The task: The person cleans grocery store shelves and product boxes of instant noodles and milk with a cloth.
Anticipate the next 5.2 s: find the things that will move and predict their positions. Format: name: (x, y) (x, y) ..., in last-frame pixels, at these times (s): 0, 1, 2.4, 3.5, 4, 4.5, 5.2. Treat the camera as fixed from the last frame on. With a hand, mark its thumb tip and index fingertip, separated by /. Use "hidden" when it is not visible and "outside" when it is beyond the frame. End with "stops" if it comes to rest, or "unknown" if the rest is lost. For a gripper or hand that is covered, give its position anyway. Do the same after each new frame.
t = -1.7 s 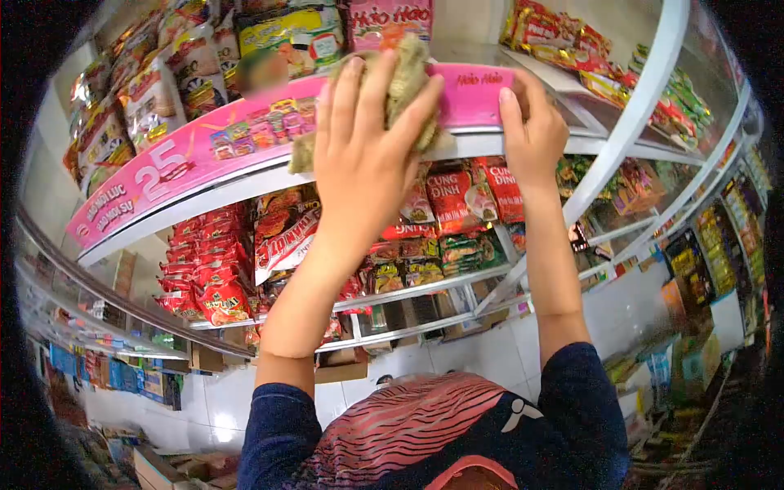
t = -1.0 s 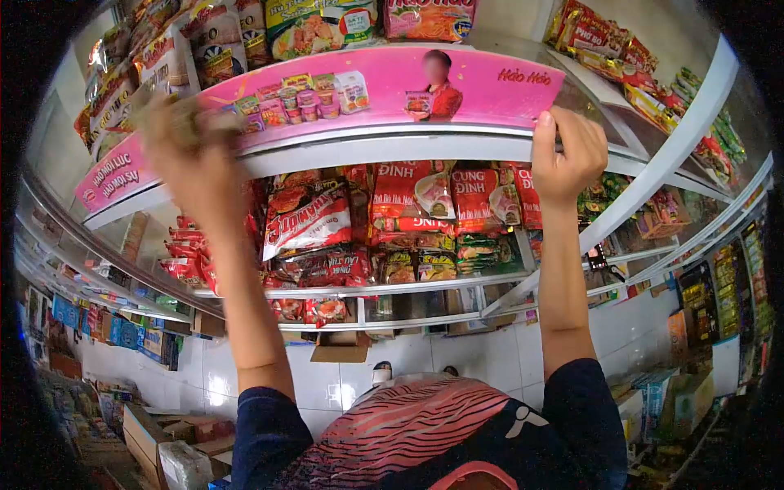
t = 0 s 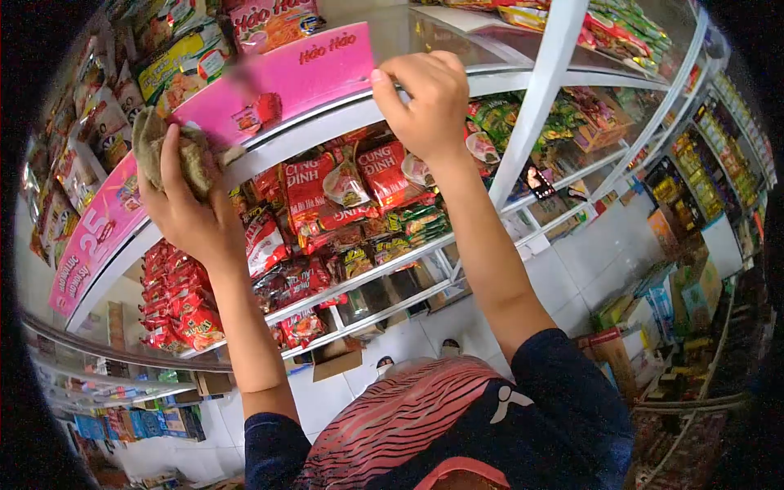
olive-green cleaning cloth: (180, 154) (89, 227) (369, 241) (352, 266) (296, 292) (350, 269) (356, 262)
left hand: (200, 154)/(166, 128) (100, 230)/(76, 210) (371, 261)/(369, 238) (369, 268)/(358, 263) (307, 293)/(298, 289) (360, 271)/(355, 259) (374, 263)/(366, 249)
right hand: (376, 74)/(386, 79) (529, 192)/(548, 167) (414, 262)/(411, 240) (461, 258)/(461, 251) (507, 178)/(508, 174) (488, 208)/(492, 197) (493, 208)/(497, 202)

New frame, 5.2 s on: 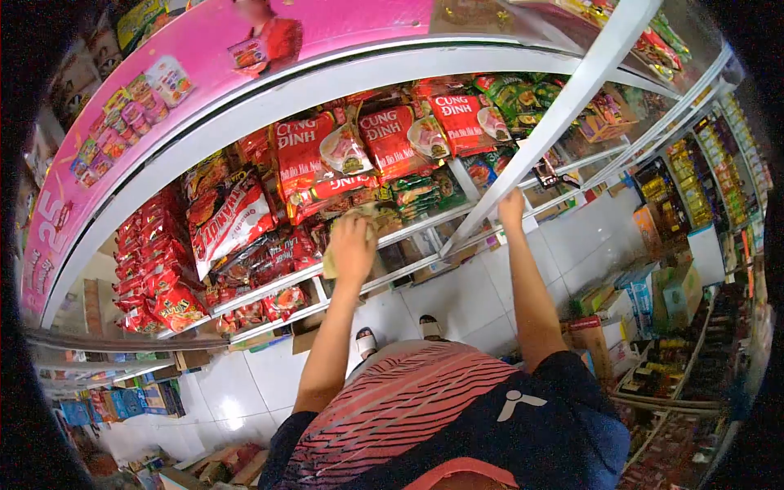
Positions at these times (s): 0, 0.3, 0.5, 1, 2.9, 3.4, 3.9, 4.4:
olive-green cleaning cloth: (350, 235) (240, 280) (239, 281) (307, 241) (356, 265) (368, 254) (380, 245) (373, 260)
left hand: (369, 238)/(362, 222) (261, 287)/(243, 278) (258, 280)/(241, 279) (300, 259)/(288, 241) (307, 293)/(282, 259) (304, 289)/(281, 257) (302, 282)/(284, 261) (367, 262)/(372, 254)
right hand: (498, 187)/(502, 182) (519, 161)/(531, 152) (527, 165)/(524, 163) (317, 278)/(309, 255) (370, 241)/(354, 244) (374, 231)/(355, 235) (392, 225)/(374, 223) (391, 260)/(383, 259)

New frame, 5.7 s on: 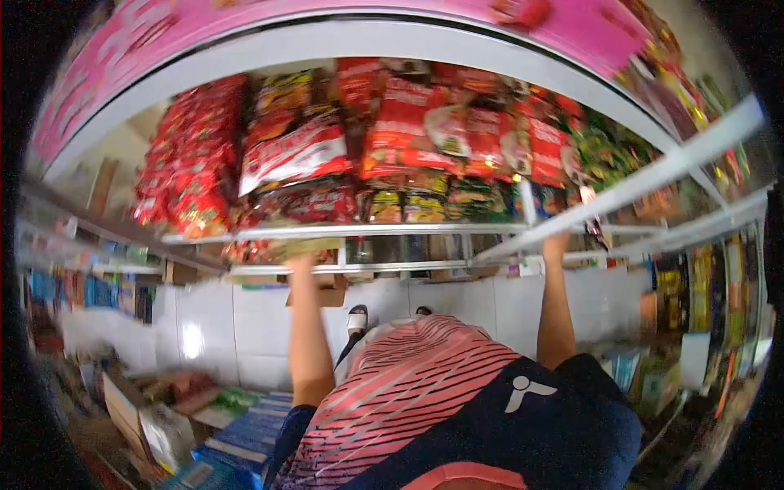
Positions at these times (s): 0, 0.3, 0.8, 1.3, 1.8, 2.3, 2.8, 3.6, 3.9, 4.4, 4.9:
olive-green cleaning cloth: (304, 249) (284, 245) (263, 250) (266, 249) (361, 234) (329, 239) (321, 265) (317, 212) (414, 212) (456, 205) (502, 203)
left hand: (279, 237)/(291, 222) (261, 228)/(261, 233) (243, 234)/(252, 224) (246, 237)/(257, 222) (330, 229)/(346, 217) (305, 230)/(323, 221) (298, 245)/(315, 237) (344, 208)/(327, 194) (440, 213)/(433, 200) (391, 228)/(387, 198) (392, 225)/(384, 194)
right hand: (544, 226)/(554, 217) (577, 210)/(586, 203) (582, 216)/(600, 204) (574, 202)/(586, 192) (469, 259)/(473, 247) (462, 256)/(466, 244) (585, 208)/(594, 199) (603, 239)/(613, 235) (447, 245)/(458, 222) (458, 211)/(472, 201) (497, 211)/(509, 201)

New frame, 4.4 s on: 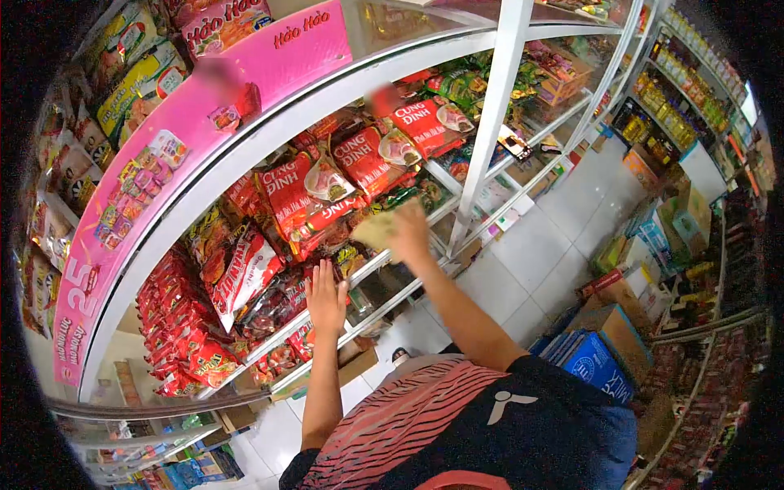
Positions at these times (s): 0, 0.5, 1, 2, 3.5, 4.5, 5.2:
olive-green cleaning cloth: (382, 228) (418, 197) (417, 199) (416, 199) (381, 241) (379, 227) (381, 218)
right hand: (388, 232)/(392, 215) (420, 206)/(422, 192) (413, 213)/(409, 205) (413, 204)/(412, 199) (372, 256)/(371, 243) (366, 236)/(371, 231) (375, 223)/(377, 215)

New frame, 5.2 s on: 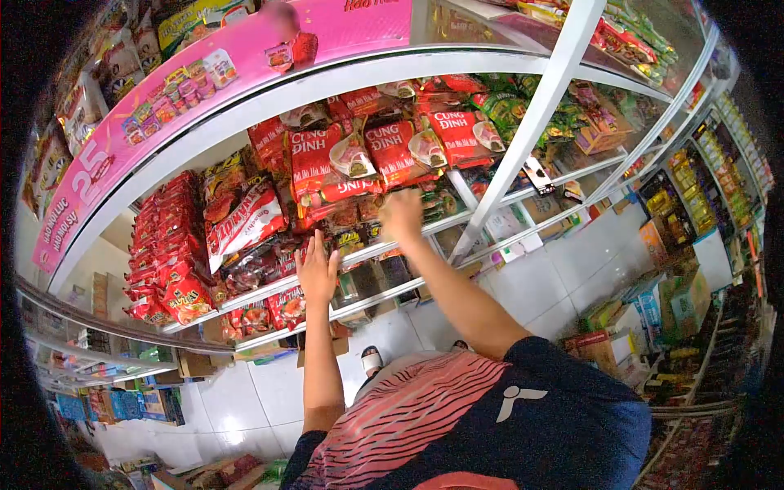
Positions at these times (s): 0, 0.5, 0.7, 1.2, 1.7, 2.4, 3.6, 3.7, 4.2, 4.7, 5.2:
olive-green cleaning cloth: (392, 209) (424, 207) (374, 225) (430, 204) (422, 208) (420, 206) (427, 209) (440, 205) (438, 206) (439, 208) (355, 231)
left hand: (337, 253)/(316, 232) (338, 253)/(318, 231) (337, 253)/(319, 232) (336, 254)/(319, 235) (336, 255)/(320, 234) (336, 254)/(319, 234) (336, 254)/(319, 234) (337, 253)/(319, 233) (337, 254)/(318, 233) (337, 254)/(320, 234) (369, 243)/(360, 226)
right hand: (385, 213)/(390, 206) (417, 203)/(423, 197) (360, 234)/(368, 223) (421, 197)/(429, 193) (411, 212)/(412, 205) (415, 207)/(418, 199) (426, 210)/(431, 202) (432, 202)/(437, 193) (431, 202)/(434, 195) (421, 212)/(424, 204) (403, 223)/(395, 214)

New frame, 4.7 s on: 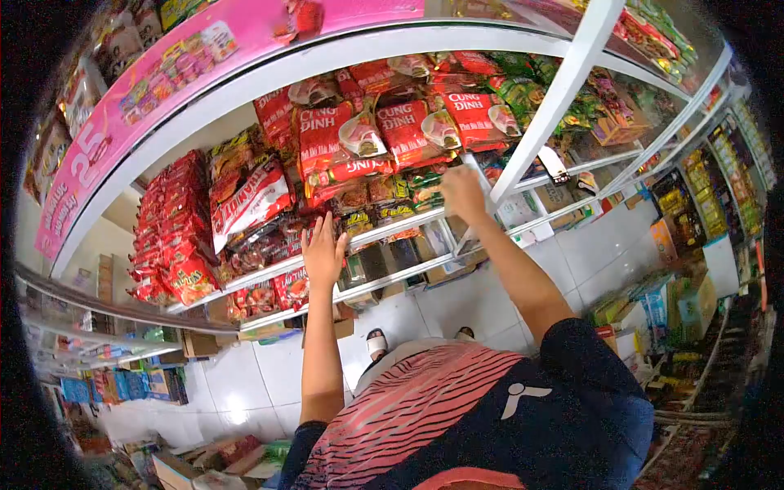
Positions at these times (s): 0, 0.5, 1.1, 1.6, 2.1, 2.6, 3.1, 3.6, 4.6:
olive-green cleaning cloth: (451, 191) (363, 211) (337, 221) (272, 249) (236, 280) (246, 272) (340, 219) (331, 232) (45, 233)
left hand: (345, 235)/(327, 214) (378, 224)/(369, 207) (360, 223)/(346, 221) (289, 245)/(281, 240) (247, 271)/(236, 274) (261, 271)/(253, 266) (357, 228)/(354, 217) (333, 236)/(329, 226) (43, 230)/(37, 237)
right hand: (432, 195)/(435, 186) (413, 205)/(406, 196) (528, 155)/(538, 140) (527, 149)/(540, 140) (534, 147)/(533, 140) (528, 211)/(528, 210) (383, 219)/(393, 194) (391, 222)/(394, 209) outside

